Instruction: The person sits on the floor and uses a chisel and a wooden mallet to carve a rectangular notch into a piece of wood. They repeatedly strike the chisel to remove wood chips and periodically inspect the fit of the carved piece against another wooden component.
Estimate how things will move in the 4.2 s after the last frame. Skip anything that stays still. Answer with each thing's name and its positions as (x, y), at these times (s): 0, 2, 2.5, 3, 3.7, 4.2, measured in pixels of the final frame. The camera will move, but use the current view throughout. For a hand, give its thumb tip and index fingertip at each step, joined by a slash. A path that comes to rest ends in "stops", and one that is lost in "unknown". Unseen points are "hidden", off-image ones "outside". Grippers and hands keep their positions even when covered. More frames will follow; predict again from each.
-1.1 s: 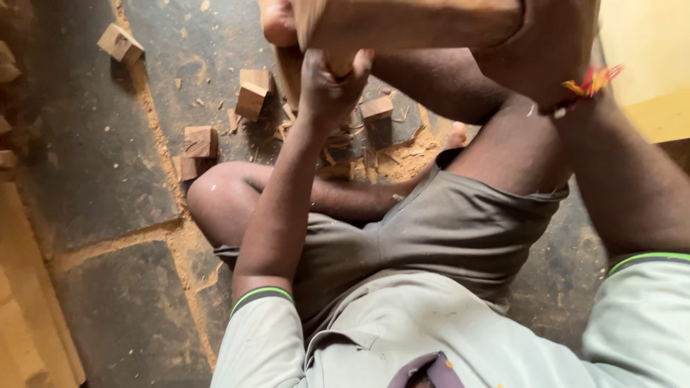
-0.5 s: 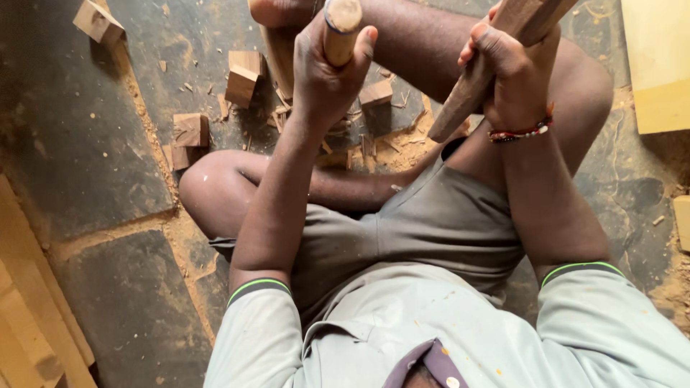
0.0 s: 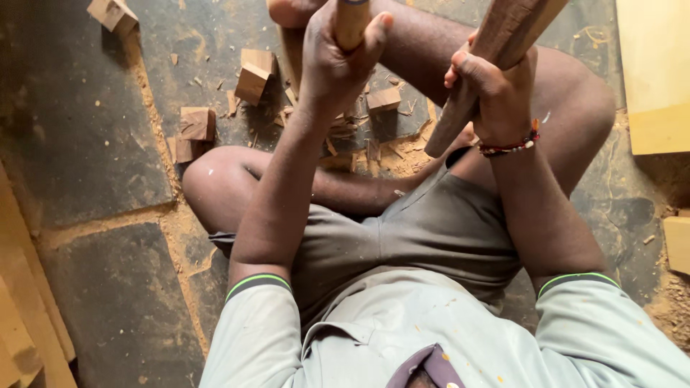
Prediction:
wooden-handled chisel: (350, 24) (329, 39) (338, 48) (346, 49) (315, 37) (321, 34)
dark wooden mallet: (496, 45) hidden hidden hidden (466, 101) (464, 95)
left hand: (386, 19)/(373, 30) (364, 36)/(350, 44) (372, 45)/(359, 54) (385, 54)/(362, 57) (345, 28)/(328, 48) (361, 26)/(330, 46)

